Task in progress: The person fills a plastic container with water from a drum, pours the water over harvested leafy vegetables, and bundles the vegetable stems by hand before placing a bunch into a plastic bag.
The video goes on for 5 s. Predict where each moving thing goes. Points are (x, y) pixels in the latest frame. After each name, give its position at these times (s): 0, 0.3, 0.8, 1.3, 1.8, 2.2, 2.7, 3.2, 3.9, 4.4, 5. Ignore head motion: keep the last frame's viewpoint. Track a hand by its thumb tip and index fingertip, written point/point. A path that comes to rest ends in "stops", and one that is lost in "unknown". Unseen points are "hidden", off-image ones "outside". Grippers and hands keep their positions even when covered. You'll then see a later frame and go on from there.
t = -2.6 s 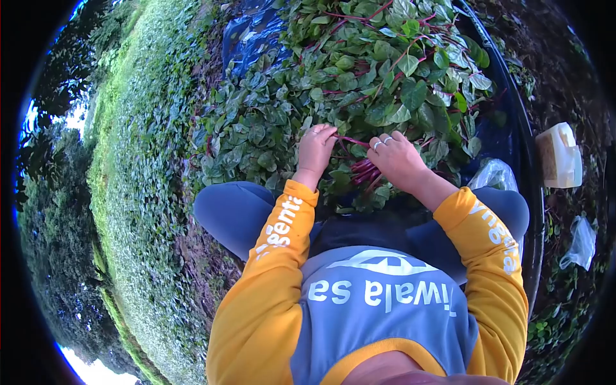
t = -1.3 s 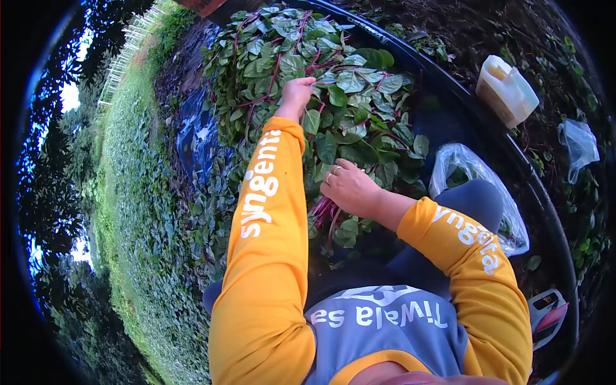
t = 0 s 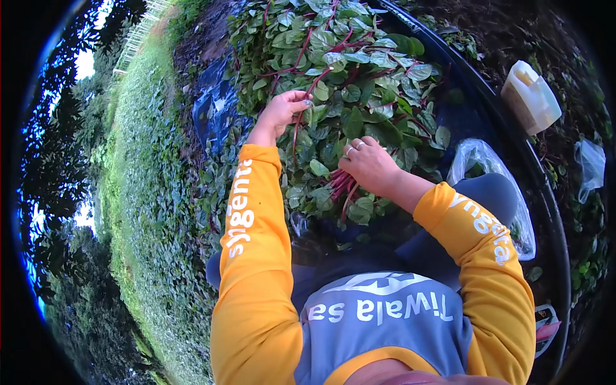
bunch of red-stemmed leafy greens: (361, 164) (353, 167) (351, 162) (349, 179) (349, 182) (353, 177) (356, 169) (353, 171) (352, 183) (356, 173) (352, 171)
left hand: (310, 103)/(311, 97) (301, 129)/(304, 121) (325, 158)/(327, 155) (295, 151)/(303, 151) (327, 150)/(331, 157) (315, 105)/(310, 97) (330, 147)/(327, 148) (288, 162)/(290, 163) (328, 152)/(331, 154) (319, 117)/(322, 113) (302, 156)/(304, 154)
right hand: (352, 170)/(351, 167) (342, 170)/(343, 164) (343, 164)/(339, 160) (336, 191)/(330, 189) (339, 196)/(335, 195) (342, 187)/(339, 182) (344, 163)/(339, 147) (347, 174)/(342, 167) (341, 194)/(340, 192) (346, 181)/(345, 178) (343, 177)/(343, 171)

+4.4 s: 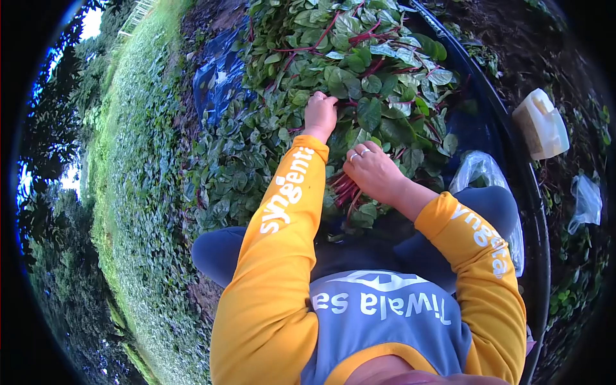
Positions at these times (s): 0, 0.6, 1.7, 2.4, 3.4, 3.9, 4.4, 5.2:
bunch of red-stemmed leafy greens: (367, 167) (365, 164) (367, 165) (366, 166) (379, 170) (376, 178) (372, 183) (369, 179)
left hand: (333, 103)/(337, 99) (313, 140)/(315, 138) (338, 153)/(344, 147) (352, 122)/(355, 131) (355, 104)/(350, 103) (242, 126)/(221, 132) (337, 117)/(339, 109) (317, 139)/(315, 140)
right hand: (355, 173)/(354, 170) (355, 169)/(356, 162) (360, 163)/(358, 158) (357, 168)/(352, 160) (370, 175)/(369, 170) (371, 186)/(367, 179) (366, 190)/(363, 185) (367, 180)/(364, 171)

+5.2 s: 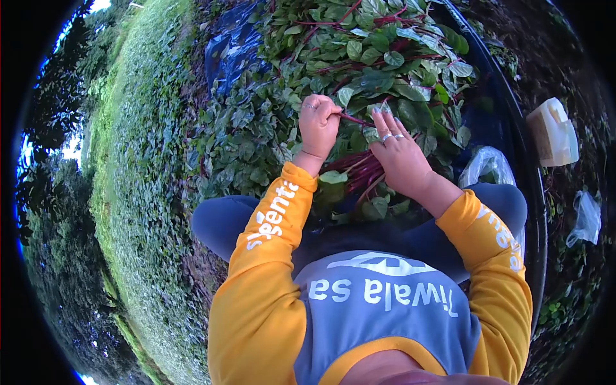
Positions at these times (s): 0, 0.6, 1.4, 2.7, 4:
bunch of red-stemmed leafy greens: (387, 156) (380, 148) (392, 145) (401, 141) (386, 137)
left hand: (337, 111)/(336, 111) (326, 129)/(320, 113) (366, 62)/(372, 42) (362, 65)/(364, 58) (334, 86)/(329, 86)
right hand: (384, 157)/(382, 148) (376, 150)/(372, 144) (381, 150)/(379, 144) (396, 150)/(387, 133) (376, 137)/(370, 125)

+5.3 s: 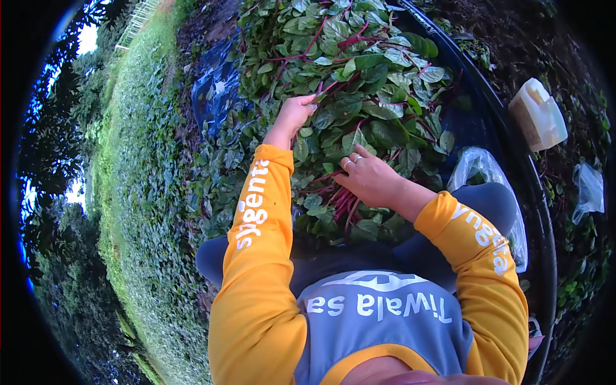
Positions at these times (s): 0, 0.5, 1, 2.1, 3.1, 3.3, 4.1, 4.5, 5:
bunch of red-stemmed leafy greens: (363, 176) (361, 176) (377, 159) (375, 173) (368, 174) (366, 175) (375, 175) (366, 177) (371, 164)
left hand: (316, 109)/(316, 96) (321, 160)/(322, 147) (357, 124)/(357, 116) (314, 149)/(317, 129) (300, 86)/(332, 121) (328, 117)/(326, 151) (352, 80)/(353, 76) (333, 155)/(336, 149) (347, 130)/(348, 137)
right hand: (357, 186)/(339, 177) (353, 181)/(327, 166) (372, 158)/(367, 147) (369, 179)/(363, 170) (360, 181)/(357, 174) (354, 179)/(350, 171) (366, 180)/(350, 165) (360, 179)/(340, 161) (370, 165)/(365, 151)

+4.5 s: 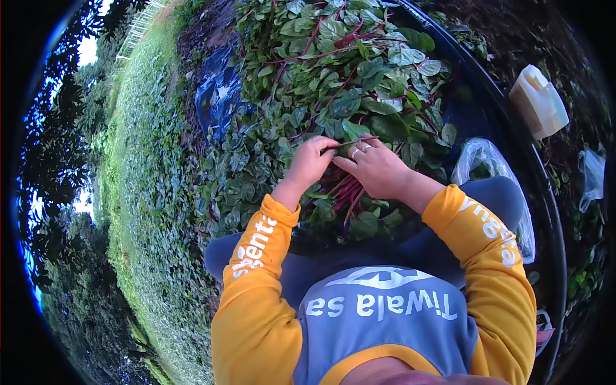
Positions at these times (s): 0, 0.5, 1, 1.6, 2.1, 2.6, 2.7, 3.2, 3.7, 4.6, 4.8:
bunch of red-stemmed leafy greens: (368, 171) (372, 160) (370, 160) (371, 164) (368, 161) (371, 164) (373, 161) (370, 147) (367, 125) (372, 99) (361, 87)
white plastic jug: (538, 103) (538, 103) (538, 103) (538, 103) (538, 103) (538, 103) (538, 103) (538, 103) (538, 102) (479, 69) (471, 63)
left hand: (335, 152)/(337, 145) (346, 126)/(348, 134) (314, 84)/(317, 79) (338, 136)/(336, 127) (344, 132)/(342, 121) (348, 121)/(342, 117) (343, 118)/(338, 115) (382, 149)/(368, 105) (369, 122)/(363, 98) (379, 85)/(385, 72) (359, 64)/(360, 54)
right hand: (362, 174)/(341, 157) (371, 159)/(365, 147) (368, 159)/(361, 148) (366, 166)/(360, 158) (362, 163)/(356, 154) (364, 166)/(358, 158) (367, 165)/(361, 156) (374, 123)/(370, 104) (549, 105)/(556, 104) (448, 21)/(431, 1) (446, 10)/outside

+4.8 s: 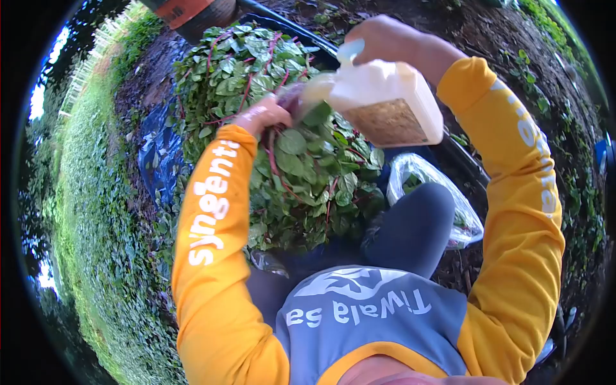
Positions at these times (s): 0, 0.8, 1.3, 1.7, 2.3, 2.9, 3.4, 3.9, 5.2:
bunch of red-stemmed leafy greens: (294, 137) (241, 89) (272, 90) (335, 114) (436, 164) (413, 186) (431, 204) (421, 205) hidden
white plastic jug: (383, 101) (449, 94) (448, 99) stops
large clear plastic bag: (431, 194) (431, 194) (431, 194) (431, 194) (444, 217) (438, 193) (435, 203) (427, 204) (435, 210)
left hand: (290, 120)/(289, 110) (251, 77)/(254, 56) (275, 88)/(289, 66) (365, 131)/(386, 113) (401, 193)/(407, 181) (408, 168)/(420, 144) (400, 172)/(403, 163) (313, 166)/(321, 159) (261, 180)/(269, 182)
right hand: (359, 63)/(348, 43) (458, 85)/(466, 83) (417, 75)/(429, 49) (365, 140)/(378, 82) (455, 188)/(470, 163) (450, 216)/(442, 196) (462, 210)/(468, 207) (452, 217)/(456, 212) (281, 185)/(269, 176)

